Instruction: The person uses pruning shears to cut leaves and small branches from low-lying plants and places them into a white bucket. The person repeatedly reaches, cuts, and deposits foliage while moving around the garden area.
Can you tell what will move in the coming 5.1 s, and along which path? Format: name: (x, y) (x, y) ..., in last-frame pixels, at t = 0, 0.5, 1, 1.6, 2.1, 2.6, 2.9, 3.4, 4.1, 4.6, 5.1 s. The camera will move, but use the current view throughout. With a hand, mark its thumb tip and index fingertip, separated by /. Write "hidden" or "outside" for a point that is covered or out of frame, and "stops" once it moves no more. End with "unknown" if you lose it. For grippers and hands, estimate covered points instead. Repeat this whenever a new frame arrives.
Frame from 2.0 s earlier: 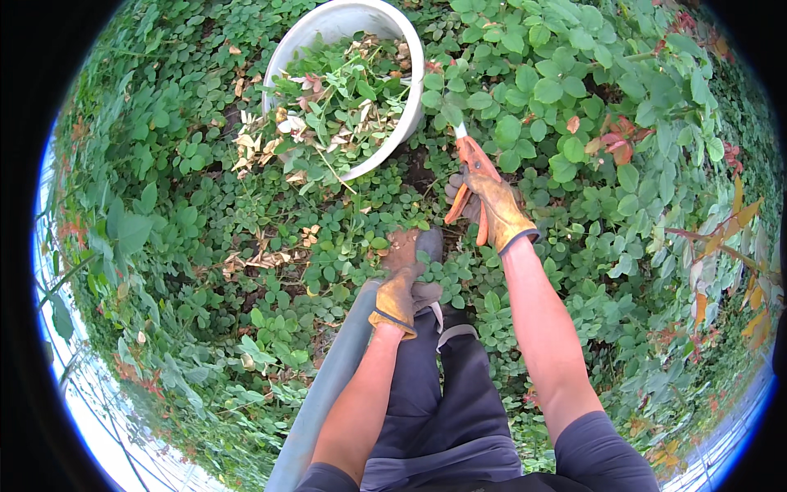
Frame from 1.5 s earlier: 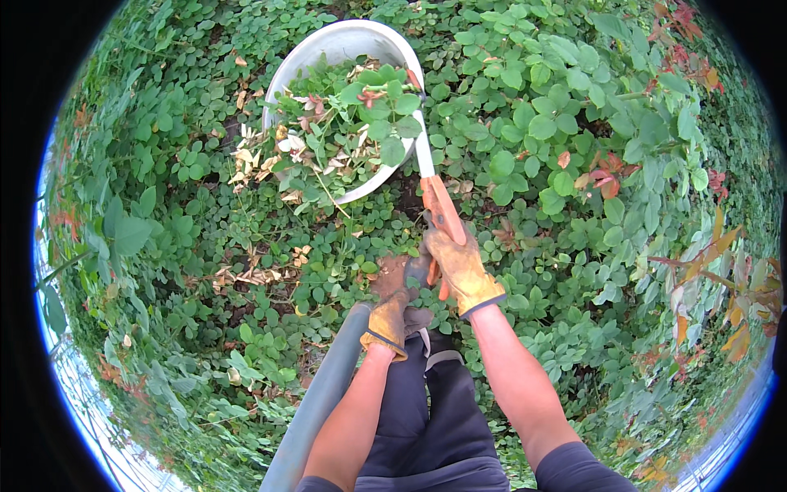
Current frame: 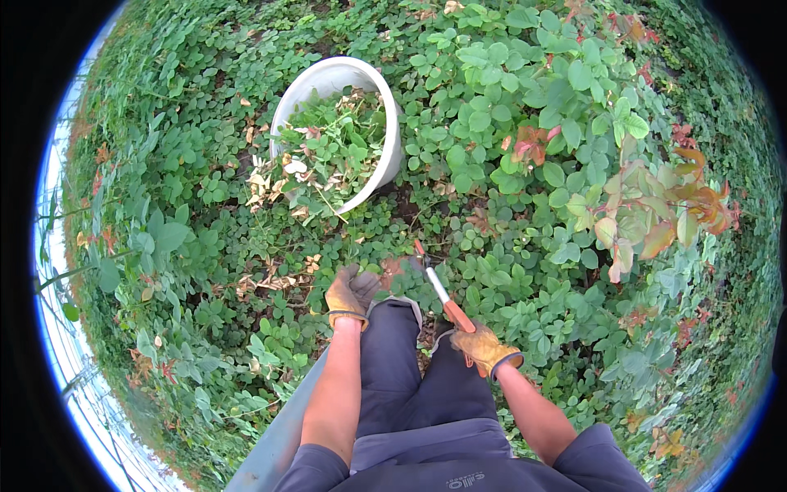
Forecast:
white plastic bucket: (337, 137) (337, 137) (334, 132) (341, 107) (332, 110) (283, 31) outside outside stops
orange-handled pruning shears: (448, 303) (478, 239) (490, 252) (360, 113) (396, 86) (421, 113) (414, 102) (371, 46) (302, 15) (311, 33) (307, 40)
pale withered leaf sprig: hidden (413, 266) (410, 183) (312, 78) hidden hidden hidden hidden hidden hidden hidden
left hand: (345, 268)/(357, 271) (302, 255)/(316, 262) (325, 213)/(344, 216) (333, 173)/(346, 179) (278, 152)/(287, 157) (219, 52)/(228, 51) outside outside/(315, 11) (313, 12)/(308, 14) (320, 30)/(320, 32) (318, 35)/(317, 39)
right hand: (455, 333)/(458, 330) (469, 239)/(470, 248) (493, 302)/(510, 291) (357, 141)/(377, 132) (388, 106)/(403, 111) (410, 131)/(427, 140) (405, 121)/(419, 123) (354, 49)/(366, 53) (388, 5)/(403, 8) (392, 24)/(394, 23) (403, 14)/(414, 19)

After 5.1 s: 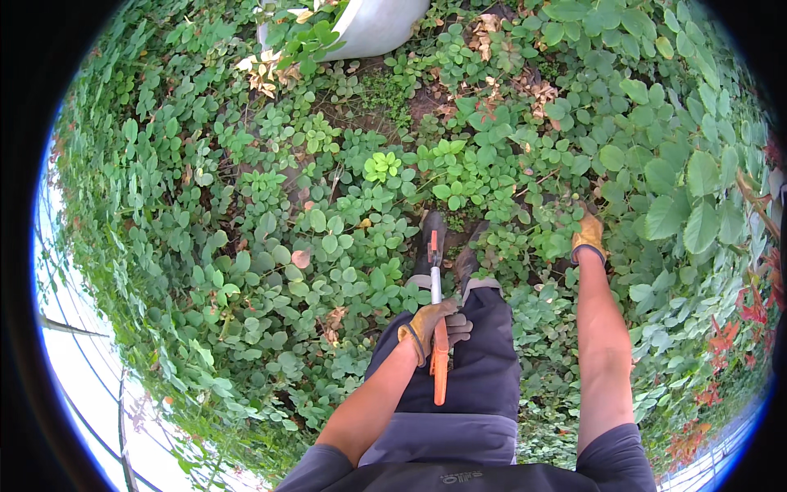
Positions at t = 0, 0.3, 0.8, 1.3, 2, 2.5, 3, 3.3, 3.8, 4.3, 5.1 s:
white plastic bucket: (344, 25) (344, 25) (344, 25) (344, 25) (344, 25) (344, 25) (344, 25) (344, 25) outside outside hidden
orange-handled pruning shears: (438, 310) (432, 310) (433, 298) (430, 244) (482, 222) (479, 205) (359, 34) (359, 32) (414, 29) (297, 21) outside
left hand: (455, 302)/(455, 309) (448, 301)/(447, 310) (454, 285)/(443, 296) (449, 230)/(443, 243) (449, 212)/(452, 221) (296, 126)/(293, 135) (328, 43)/(373, 71) (312, 46)/(352, 62) (297, 14)/(324, 17) outside outside
right hand: (566, 204)/(573, 204) (576, 228)/(577, 224) (509, 408)/(513, 405) (458, 297)/(469, 258) (462, 274)/(486, 258) (475, 243)/(494, 236) (332, 75)/(360, 68) (341, 68)/(366, 63) (401, 54)/(414, 53) (300, 3)/(317, 5) outside

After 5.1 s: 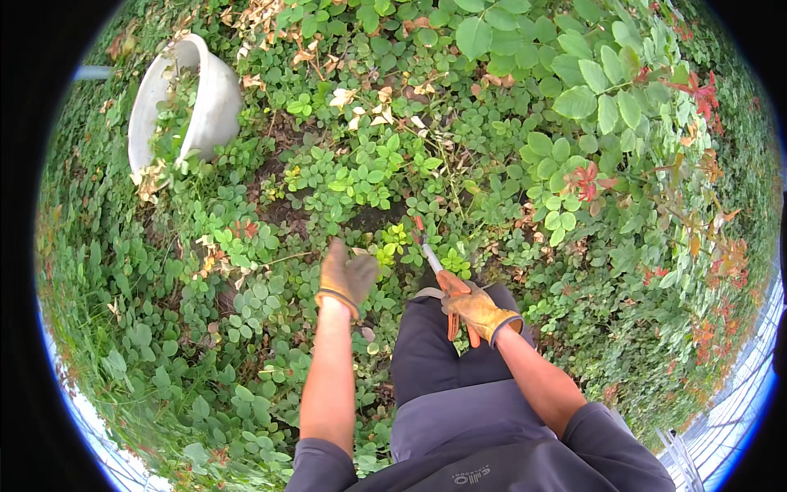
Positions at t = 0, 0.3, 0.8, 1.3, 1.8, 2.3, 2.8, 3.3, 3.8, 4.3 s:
orange-handled pruning shears: (441, 273) (461, 216) (472, 248) (438, 264) (436, 182) (417, 240) (424, 266) (419, 241) (398, 240) (416, 267)
wilted pale green rose stem: (448, 172) (448, 172) (468, 148) (332, 193) (271, 192) (339, 153) (164, 147) hidden hidden hidden
stem with cream dried leaves: (371, 111) (371, 111) (371, 111) (371, 111) (371, 111) (320, 124) (133, 130) hidden hidden hidden
left hand: (332, 241)/(346, 253) (426, 256)/(425, 252) (428, 233)/(424, 233) (349, 190)/(359, 193) (283, 186)/(290, 183) (363, 172)/(364, 171) (149, 121)/(160, 132) (348, 193)/(359, 213) (417, 227)/(419, 235) (432, 258)/(429, 263)
right hand: (448, 298)/(446, 278) (466, 229)/(460, 213) (477, 281)/(473, 269) (477, 305)/(470, 279) (440, 209)/(441, 204) (430, 287)/(438, 261) (447, 316)/(443, 282) (423, 296)/(432, 268) (520, 233)/(529, 227) (502, 232)/(506, 234)

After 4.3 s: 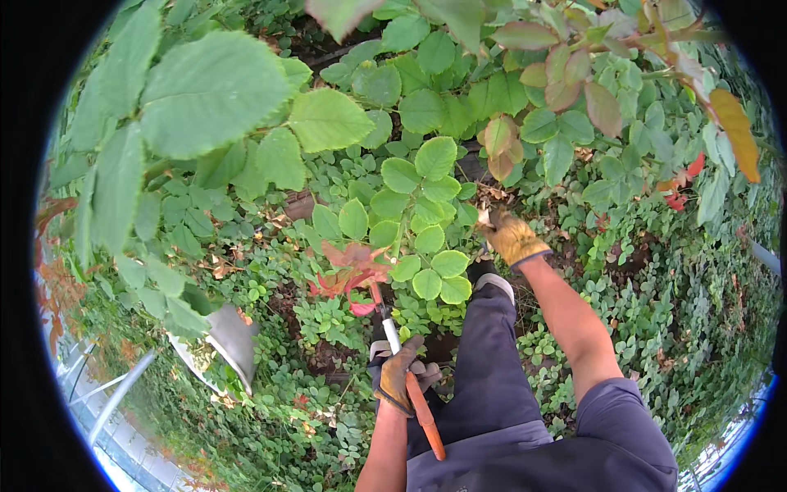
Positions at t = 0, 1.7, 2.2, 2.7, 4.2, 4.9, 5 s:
orange-handled pruning shears: (401, 363) (455, 331) (364, 361) (373, 370) (375, 371) stops
small dried leaf scraps: (484, 218) hidden hidden hidden hidden (354, 264) (331, 261)
left hand: (407, 347)/(418, 342) (476, 329)/(471, 328) (378, 362)/(377, 361) (387, 370)/(383, 375) (385, 369)/(389, 378) (381, 369)/(391, 374) (375, 370)/(388, 376)
right hand: (481, 230)/(491, 221) (510, 272)/(510, 260) (480, 183)/(481, 177) (483, 162)/(485, 155) (604, 178)/(591, 177) (356, 266)/(362, 257) (332, 268)/(340, 255)

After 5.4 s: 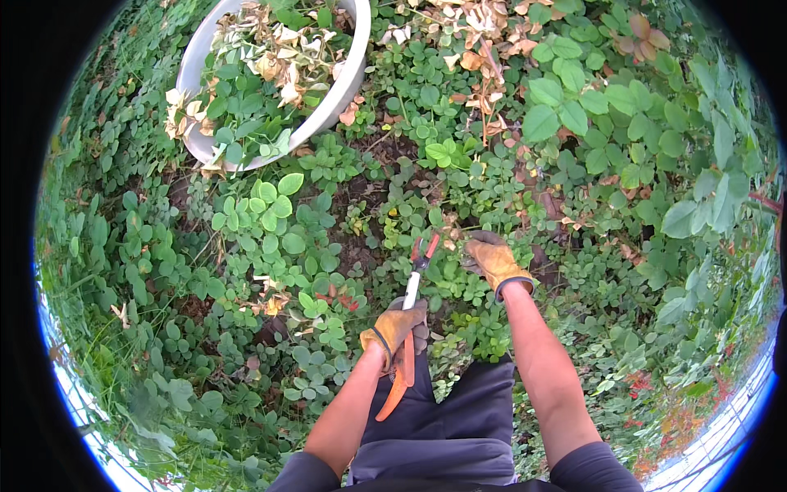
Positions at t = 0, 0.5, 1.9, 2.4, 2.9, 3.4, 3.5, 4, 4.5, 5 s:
orange-handled pruning shears: (407, 315) (377, 292) (392, 290) (370, 217) (476, 28) (444, 88) (447, 87) (465, 194) (521, 138) (475, 157)
small dried leaf scraps: (456, 241) (450, 214) hidden hidden hidden hidden hidden hidden hidden hidden
pale yellow rose bloom: (476, 165) (476, 165) (455, 252) (237, 37) stops
large bunch of dried tan branches: (477, 43) (477, 43) (477, 43) (477, 43) (477, 43) (456, 14) (460, 15) (456, 49) (444, 55) (466, 55)
left hand: (422, 311)/(427, 308) (379, 265)/(399, 264) (404, 268)/(413, 272) (379, 188)/(384, 189) (424, 23)/(411, 44) (437, 14)/(450, 27) (444, 11)/(456, 25) (424, 38)/(430, 48) (388, 60)/(398, 58) (432, 25)/(448, 38)
right hand: (467, 243)/(470, 231) (454, 202)/(468, 189) (457, 251)/(460, 227) (420, 243)/(430, 180) (500, 58)/(476, 61) (427, 141)/(432, 134) (417, 144)/(424, 138) (481, 286)/(481, 248) (510, 187)/(514, 170) (487, 260)/(506, 203)

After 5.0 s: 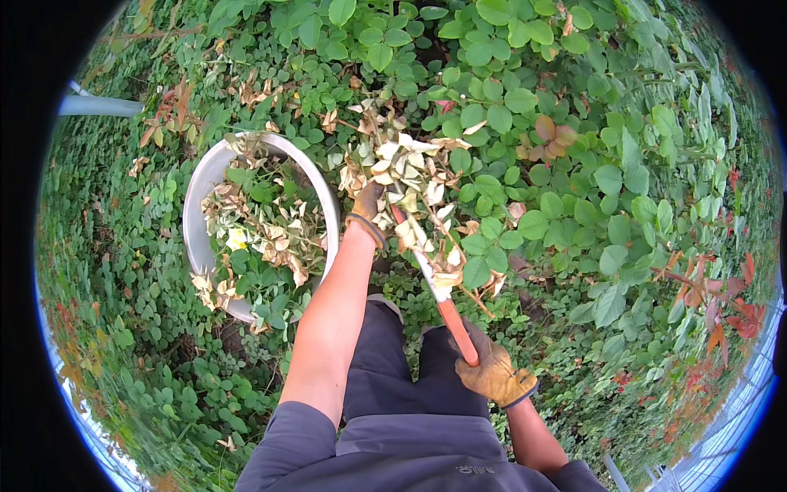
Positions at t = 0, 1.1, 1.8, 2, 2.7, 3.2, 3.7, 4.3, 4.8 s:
orange-handled pruning shears: (440, 295) (393, 347) (479, 275) (471, 253) (308, 291) (368, 266) (363, 209) (342, 251) (303, 226)
large bunch of dried tan branches: (412, 191) (287, 254) (252, 260) (271, 231) (269, 224) (283, 230) (269, 226) (269, 226) (264, 216)
small cluster of dried leaves: hidden (435, 159) (435, 159) (433, 161) (256, 212) hidden hidden hidden hidden
long brown stem with dried leaves: hidden (311, 127) (311, 127) (311, 127) (311, 127) (311, 127) (267, 109) (217, 252) (238, 250)
left hand: (376, 174)/(393, 178) (276, 309)/(288, 301) (254, 269)/(256, 266) (269, 231)/(267, 232) (214, 286)/(208, 284) (300, 275)/(301, 272) (352, 304)/(351, 295) (286, 310)/(284, 301) (263, 250)/(254, 238)
right hand: (464, 359)/(467, 320) (436, 394)/(421, 365) (487, 336)/(489, 309) (477, 310)/(481, 288) (342, 330)/(344, 313) (396, 316)/(391, 281) (367, 283)/(374, 255) (384, 296)/(376, 266) (308, 251)/(314, 244)

